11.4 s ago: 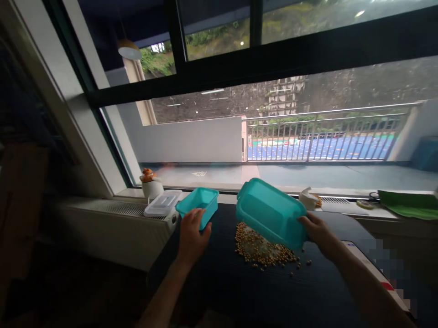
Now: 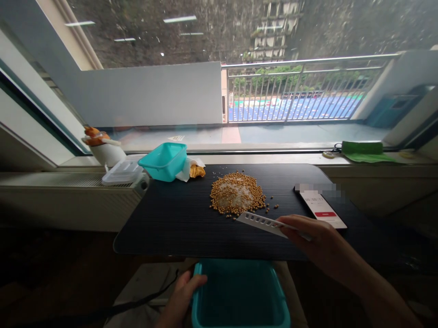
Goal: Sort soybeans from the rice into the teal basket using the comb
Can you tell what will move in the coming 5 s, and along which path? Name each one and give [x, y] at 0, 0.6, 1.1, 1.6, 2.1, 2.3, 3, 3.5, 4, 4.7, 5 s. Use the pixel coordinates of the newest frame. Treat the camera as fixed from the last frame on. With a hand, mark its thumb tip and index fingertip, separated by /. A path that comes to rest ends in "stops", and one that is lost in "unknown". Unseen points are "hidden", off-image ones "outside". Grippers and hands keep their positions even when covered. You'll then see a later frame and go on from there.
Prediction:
teal plastic basket: [240, 294] [233, 294] [224, 294] [225, 292] [225, 293] [223, 292] [211, 293] [223, 292] [234, 292] stops
white slotted plastic comb: [268, 225] [262, 224] [247, 252] [255, 217] [250, 218] [249, 224] [233, 254] [242, 247] [271, 218] [268, 221] [264, 226]
left hand: [206, 273]/[205, 272] [198, 270]/[196, 269] [194, 272]/[195, 267] [193, 271]/[191, 269] [194, 270]/[193, 269] [193, 271]/[192, 268] [182, 273]/[183, 267] unknown
right hand: [283, 228]/[273, 226] [273, 223]/[264, 221] [263, 248]/[253, 250] [266, 218]/[258, 214] [261, 220]/[254, 216] [260, 222]/[253, 219] [242, 250]/[236, 253] [256, 247]/[247, 231] [276, 225]/[271, 222] [276, 225]/[271, 224] [274, 231]/[268, 230]

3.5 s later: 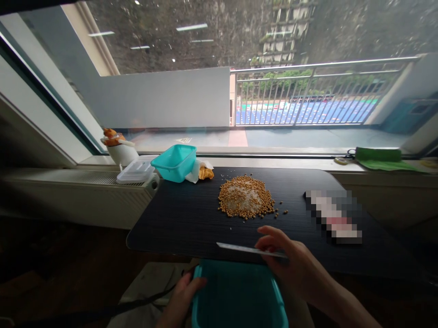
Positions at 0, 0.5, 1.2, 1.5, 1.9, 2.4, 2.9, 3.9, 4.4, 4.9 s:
teal plastic basket: [230, 295] [242, 296] [240, 297] [239, 297] [234, 294] [231, 293] [225, 293] [237, 296] [235, 295] [226, 294]
white slotted plastic comb: [252, 251] [281, 223] [278, 226] [274, 231] [266, 258] [256, 216] [247, 225] [272, 222] [264, 235] [248, 229]
right hand: [266, 251]/[256, 234] [287, 230]/[281, 227] [287, 230]/[281, 230] [284, 237]/[277, 236] [276, 255]/[270, 262] [264, 223]/[259, 222] [256, 229]/[251, 231] [280, 228]/[275, 227] [273, 241]/[267, 241] [258, 235]/[253, 238]

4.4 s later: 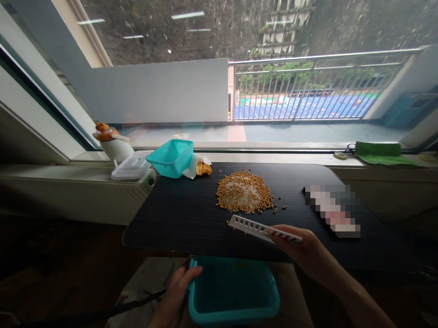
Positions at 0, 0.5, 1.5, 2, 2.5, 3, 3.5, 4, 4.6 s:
teal plastic basket: [233, 290] [224, 289] [218, 286] [215, 285] [214, 286] [206, 283] [209, 286] [239, 293] [266, 289]
white slotted plastic comb: [263, 231] [247, 225] [237, 204] [239, 214] [252, 220] [228, 224] [225, 253] [269, 238] [316, 221]
left hand: [203, 265]/[201, 268] [196, 264]/[193, 266] [186, 262]/[186, 262] [186, 261]/[184, 263] [186, 262]/[183, 265] [177, 264]/[177, 262] [174, 272]/[177, 265] [203, 277]/[205, 270] [228, 265]/[224, 267]
right hand: [272, 237]/[265, 237] [257, 231]/[251, 234] [245, 210]/[245, 220] [248, 218]/[248, 228] [261, 228]/[255, 226] [237, 228]/[233, 232] [233, 250]/[229, 251] unknown

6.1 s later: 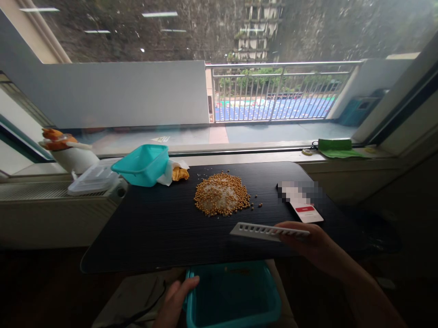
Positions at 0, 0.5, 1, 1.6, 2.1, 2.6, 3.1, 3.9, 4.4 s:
teal plastic basket: [233, 295] [239, 294] [248, 294] [246, 295] [245, 295] [244, 296] [239, 293] [240, 292] [233, 293]
white slotted plastic comb: [268, 232] [293, 207] [294, 213] [287, 210] [281, 222] [284, 227] [282, 208] [267, 219] [263, 218]
left hand: [196, 274]/[193, 279] [201, 274]/[199, 280] [211, 274]/[208, 277] [208, 274]/[205, 278] [208, 273]/[205, 279] [207, 273]/[203, 279] [203, 274]/[201, 278] [202, 274]/[199, 279] [195, 274]/[193, 280]
right hand: [278, 233]/[271, 233] [298, 210]/[295, 209] [303, 219]/[298, 218] [293, 213]/[290, 212] [290, 225]/[284, 222] [295, 233]/[287, 230] [288, 213]/[286, 212] [277, 225]/[271, 224] [271, 222]/[266, 222]

